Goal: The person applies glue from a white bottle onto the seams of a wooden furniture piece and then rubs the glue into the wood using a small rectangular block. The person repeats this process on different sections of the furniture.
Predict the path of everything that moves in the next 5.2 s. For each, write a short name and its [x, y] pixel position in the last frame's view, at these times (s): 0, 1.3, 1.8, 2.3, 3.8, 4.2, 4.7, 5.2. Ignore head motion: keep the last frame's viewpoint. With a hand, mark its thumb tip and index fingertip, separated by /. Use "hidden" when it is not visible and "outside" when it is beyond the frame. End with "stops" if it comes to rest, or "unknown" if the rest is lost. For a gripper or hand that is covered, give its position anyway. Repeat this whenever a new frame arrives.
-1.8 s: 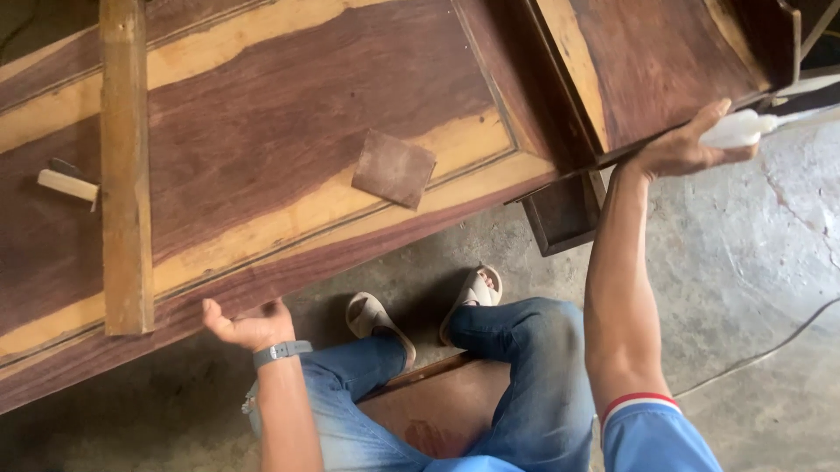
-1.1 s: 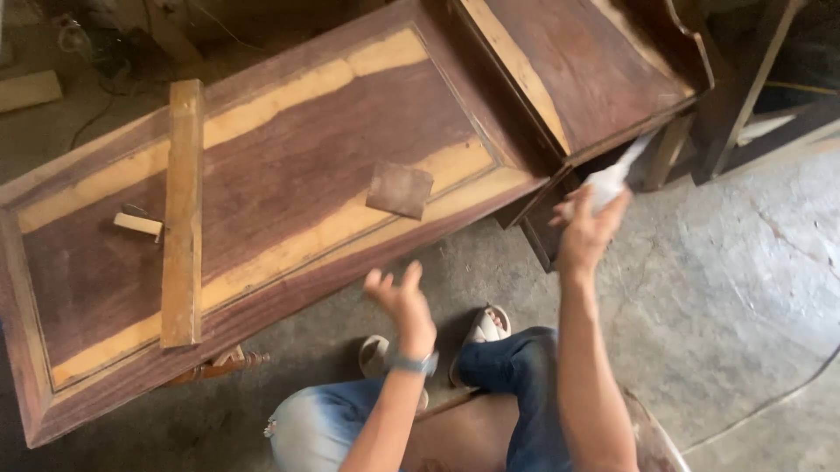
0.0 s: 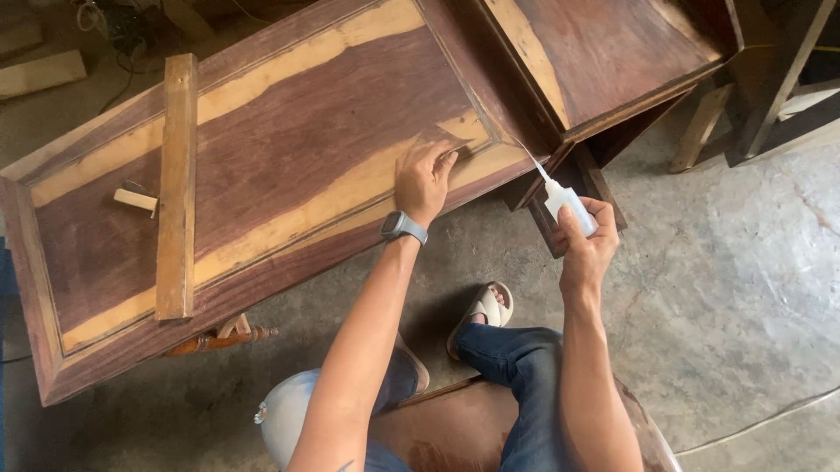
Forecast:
white glue bottle with thin nozzle: [567, 207] [546, 203] [541, 204] [539, 204] [534, 205] [528, 207] [530, 207] [547, 201]
left hand: [456, 154]/[452, 147] [444, 152]/[452, 139] [447, 151]/[451, 140] [446, 151]/[452, 137] [449, 149]/[452, 138] [446, 149]/[453, 136] [446, 150]/[452, 137] [439, 145]/[443, 127]
right hand: [563, 207]/[574, 204] [533, 202]/[555, 198] [527, 203]/[552, 199] [523, 204]/[549, 197] [517, 207]/[543, 197] [510, 210]/[536, 198] [514, 208]/[540, 198] [538, 201]/[559, 196]

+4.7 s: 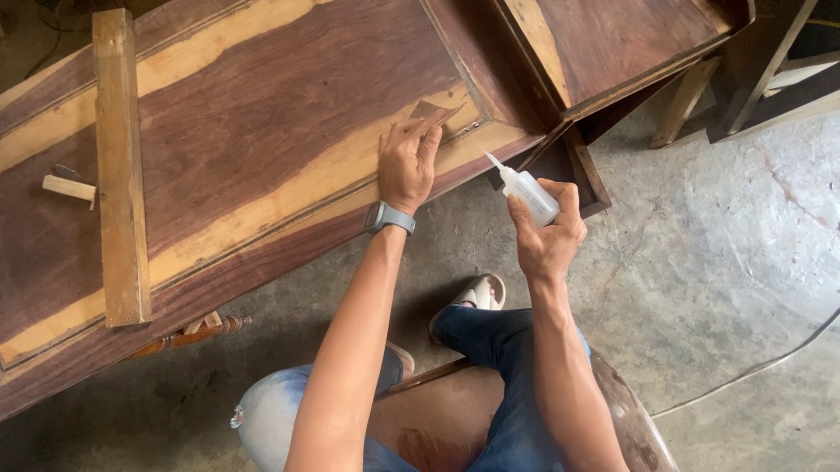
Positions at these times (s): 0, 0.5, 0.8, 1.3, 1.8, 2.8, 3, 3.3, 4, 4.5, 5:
white glue bottle with thin nozzle: [529, 195] [546, 188] [421, 171] [278, 148] stops
small brown rectangular sanding block: [429, 121] [424, 115] [298, 193] [289, 253] [392, 244] [472, 166] [487, 129] [478, 127] [473, 155] [485, 118] [466, 161]
left hand: [435, 129]/[441, 115] [428, 125]/[433, 104] [274, 216]/[287, 200] [269, 264]/[254, 259] [382, 231]/[376, 217] [200, 141]/[209, 136] [195, 141]/[203, 135] [196, 145]/[204, 138] [225, 164]/[215, 153] [234, 167]/[214, 146] [238, 169]/[218, 150]
right hand: [510, 196]/[538, 185] [536, 188]/[557, 182] [411, 199]/[436, 166] [271, 174]/[289, 126] [384, 248]/[377, 214] [472, 176]/[464, 157] [479, 143]/[469, 132] [470, 132]/[468, 115] [481, 164]/[468, 141] [486, 125]/[475, 117] [474, 174]/[459, 143]

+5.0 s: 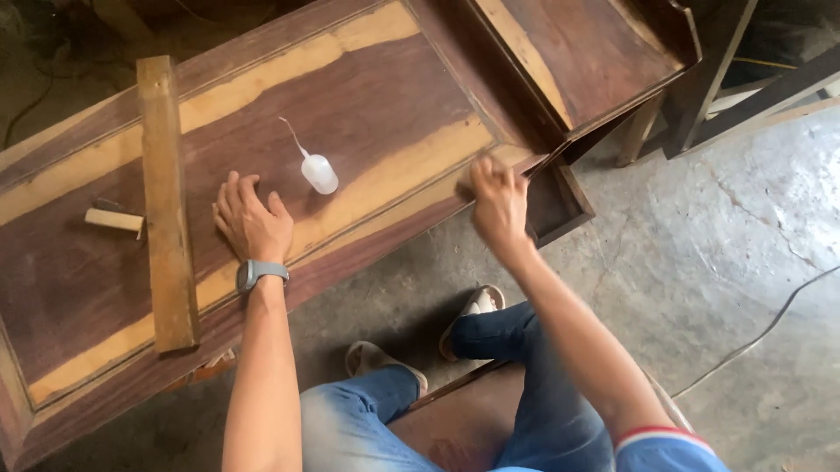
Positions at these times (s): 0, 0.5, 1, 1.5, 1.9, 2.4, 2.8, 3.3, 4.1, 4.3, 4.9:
small brown rectangular sanding block: [478, 181] [497, 147] [495, 173] [490, 153] [488, 158] [485, 173] [494, 161] [494, 172] [489, 175] [487, 157] [482, 158]
right hand: [485, 192]/[471, 165] [504, 153]/[495, 135] [496, 182]/[494, 164] [489, 157]/[482, 139] [498, 163]/[487, 145] [497, 185]/[480, 166] [504, 164]/[484, 148] [502, 175]/[488, 156] [495, 188]/[484, 170] [486, 159]/[478, 146] [487, 160]/[473, 144]

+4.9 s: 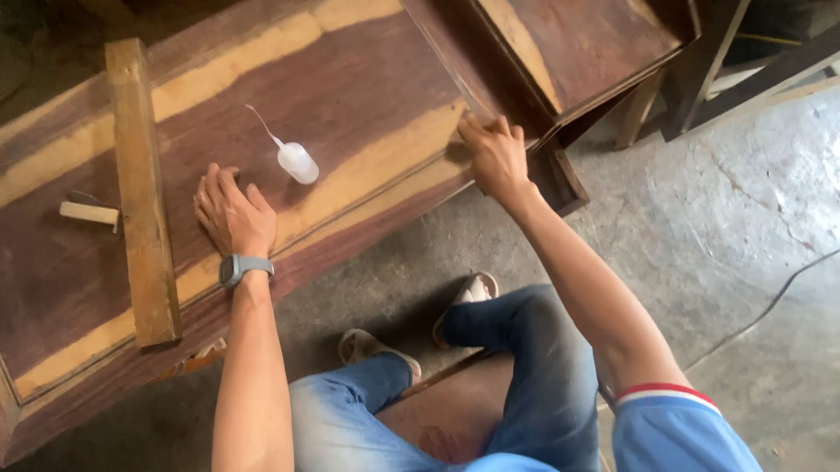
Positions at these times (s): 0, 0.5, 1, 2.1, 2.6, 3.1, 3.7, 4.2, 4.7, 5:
small brown rectangular sanding block: [469, 144] [480, 158] [478, 145] [481, 140] [476, 143] [478, 165] [429, 173] [444, 194] [435, 167] [433, 175]
left hand: [252, 190]/[236, 177] [249, 187]/[233, 174] [251, 188]/[236, 175] [252, 189]/[237, 176] [251, 188]/[234, 174] [252, 189]/[238, 177] [455, 181]/[420, 142] [435, 213]/[454, 180] [457, 167]/[451, 149] [456, 175]/[452, 164]
right hand: [474, 146]/[459, 130] [489, 175]/[471, 155] [478, 152]/[473, 128] [477, 144]/[477, 119] [471, 154]/[473, 124] [485, 186]/[473, 159] [421, 202]/[427, 169] [582, 145]/[583, 123] [584, 149]/[586, 129] [586, 149]/[587, 129]

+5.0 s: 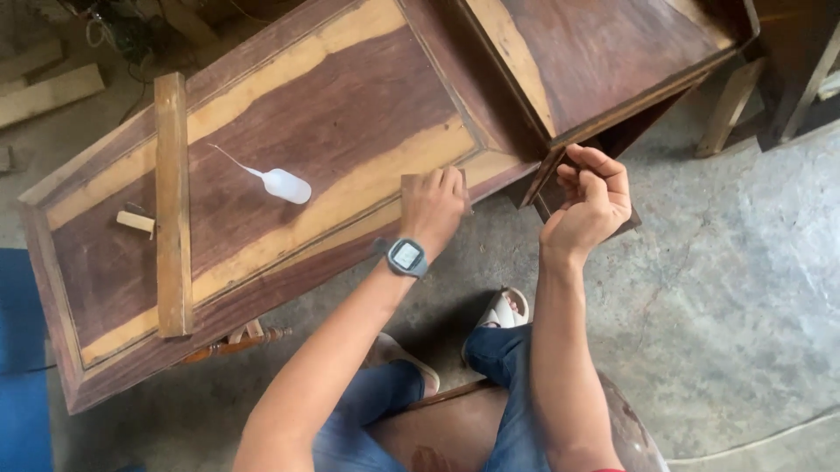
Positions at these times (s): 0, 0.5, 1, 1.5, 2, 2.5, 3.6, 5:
small brown rectangular sanding block: [434, 193] [440, 161] [442, 180] [450, 151] [440, 166] [440, 148] [441, 153] [261, 258]
left hand: [458, 194]/[456, 182] [461, 165]/[465, 154] [462, 187]/[468, 174] [466, 187]/[471, 161] [456, 191]/[463, 182] [470, 173]/[465, 171] [478, 174]/[473, 173] [262, 266]/[278, 248]
right hand: [584, 176]/[584, 154] [587, 174]/[589, 152] [591, 176]/[592, 154] [588, 173]/[586, 154] [579, 173]/[579, 154] [585, 177]/[586, 156] [584, 173]/[583, 154] [388, 241]/[389, 196]

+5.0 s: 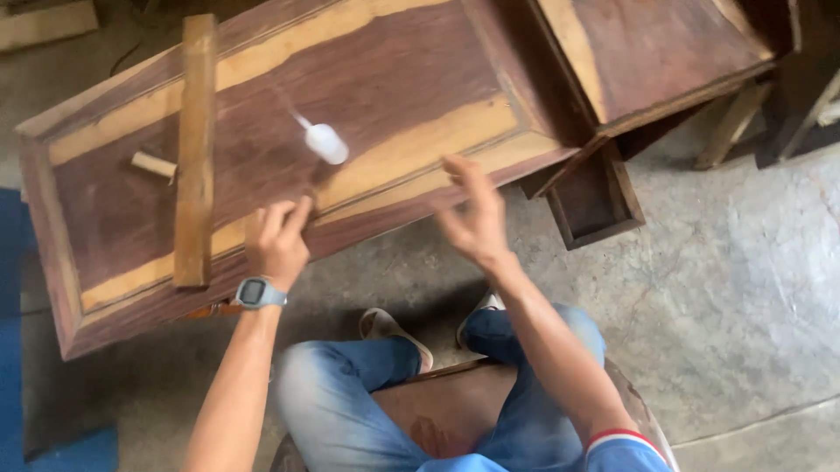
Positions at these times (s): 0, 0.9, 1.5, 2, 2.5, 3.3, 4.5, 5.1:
white glue bottle with thin nozzle: [325, 143] [426, 173] [576, 210] [564, 210] [561, 211] [559, 211] [551, 212] [536, 218]
small brown rectangular sanding block: [291, 210] [245, 189] [246, 182] stops
left hand: [291, 218]/[310, 201] [264, 202]/[264, 186] [268, 193]/[261, 176] stops
right hand: [434, 201]/[445, 155] [402, 193]/[442, 156] [563, 205]/[588, 203] [548, 208]/[573, 212] [544, 207]/[573, 210] [541, 207]/[572, 210] [532, 210]/[564, 210] [519, 219]/[550, 216]

